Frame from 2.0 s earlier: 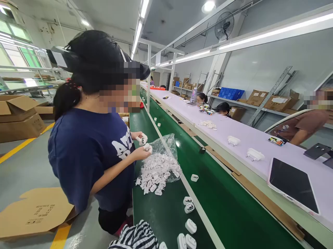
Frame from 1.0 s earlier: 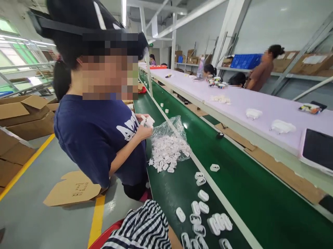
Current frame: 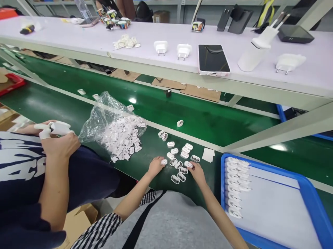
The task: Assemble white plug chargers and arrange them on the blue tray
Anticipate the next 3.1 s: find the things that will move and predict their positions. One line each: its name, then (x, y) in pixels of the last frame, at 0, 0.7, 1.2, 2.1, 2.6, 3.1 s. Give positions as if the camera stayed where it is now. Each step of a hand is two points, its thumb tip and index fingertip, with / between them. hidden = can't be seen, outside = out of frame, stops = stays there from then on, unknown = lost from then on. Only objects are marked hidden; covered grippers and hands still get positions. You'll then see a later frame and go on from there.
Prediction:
white plug charger: (164, 162) (171, 142) stops
white plug charger: (188, 165) (183, 158) (183, 158) (182, 159) (182, 159) (180, 157)
row of white chargers: hidden (172, 152) (173, 153) (173, 153) (171, 152) (151, 156)
left hand: (163, 165)/(164, 159) (169, 160)/(174, 143) (167, 160)/(179, 145) (168, 159)/(180, 149) (169, 157)/(175, 146) (157, 158)/(147, 149)
right hand: (189, 167)/(188, 162) (183, 163)/(187, 151) (182, 163)/(188, 145) (183, 160)/(188, 144) stops

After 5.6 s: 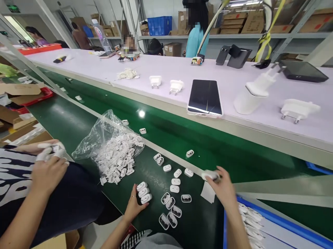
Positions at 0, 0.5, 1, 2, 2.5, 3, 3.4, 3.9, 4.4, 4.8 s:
row of white chargers: (144, 193) (144, 193) (144, 193) (137, 213) (132, 227) outside outside outside outside outside
white plug charger: (211, 176) (193, 159) (182, 172) (190, 175) stops
white plug charger: hidden hidden hidden (164, 184) (157, 176) outside outside outside outside outside
right hand: (202, 168)/(209, 159) (192, 157)/(193, 153) (141, 181)/(138, 173) (187, 187)/(186, 182) (155, 183)/(153, 175) outside outside outside outside outside

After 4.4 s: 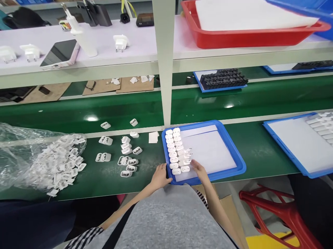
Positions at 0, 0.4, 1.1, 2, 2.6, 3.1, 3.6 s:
white plug charger: (187, 155) (185, 152) (180, 153) (181, 152) (181, 152) hidden hidden
white charger housing: (106, 125) (106, 125) (106, 125) (106, 125) (106, 125) (159, 126) (105, 157)
white plug charger: (134, 122) (134, 122) (134, 122) (134, 122) (134, 122) (145, 121) (156, 119)
left hand: (171, 177)/(167, 163) (177, 175)/(167, 158) (178, 174)/(167, 157) (171, 180)/(164, 157) (106, 132)/(106, 131) (139, 122)/(139, 115) (84, 145)/(82, 143)
right hand: (190, 164)/(188, 157) (196, 150)/(190, 148) (185, 152)/(183, 147) (184, 141)/(183, 139) (155, 124)/(156, 128) unknown

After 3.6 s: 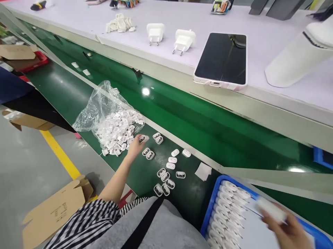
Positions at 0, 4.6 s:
right hand: (260, 210)/(260, 200) outside

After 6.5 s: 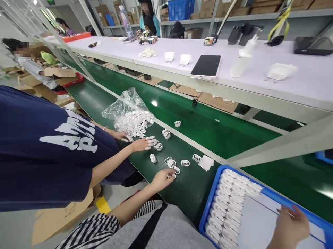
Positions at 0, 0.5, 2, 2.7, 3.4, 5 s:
white charger housing: (153, 158) (148, 156) hidden (175, 147) (159, 164) (143, 153)
white charger housing: (197, 158) (195, 157) hidden (183, 153) stops
white plug charger: (177, 124) (177, 124) hidden outside hidden (229, 186)
left hand: (174, 178)/(175, 175) (148, 159)/(148, 153) unknown

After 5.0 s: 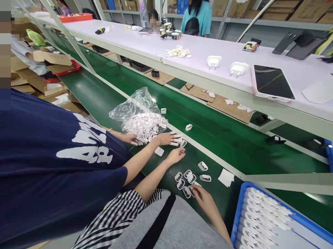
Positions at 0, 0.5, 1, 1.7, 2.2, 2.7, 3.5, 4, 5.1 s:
white plug charger: (159, 151) (155, 149) (179, 164) (182, 165) stops
white two-pin plug insert: hidden hidden hidden hidden (155, 136) (167, 141) (172, 169) (166, 167) hidden
white charger housing: (188, 127) (188, 127) (188, 127) (188, 127) (188, 127) (188, 127) (201, 135) (197, 129) (194, 179)
right hand: (194, 189)/(190, 186) (186, 186)/(183, 184) (189, 188)/(186, 186) (195, 190)/(192, 189) (193, 191)/(190, 189) (198, 183)/(194, 181) (200, 137)/(206, 131) (195, 132)/(196, 130) (188, 178)/(189, 176)

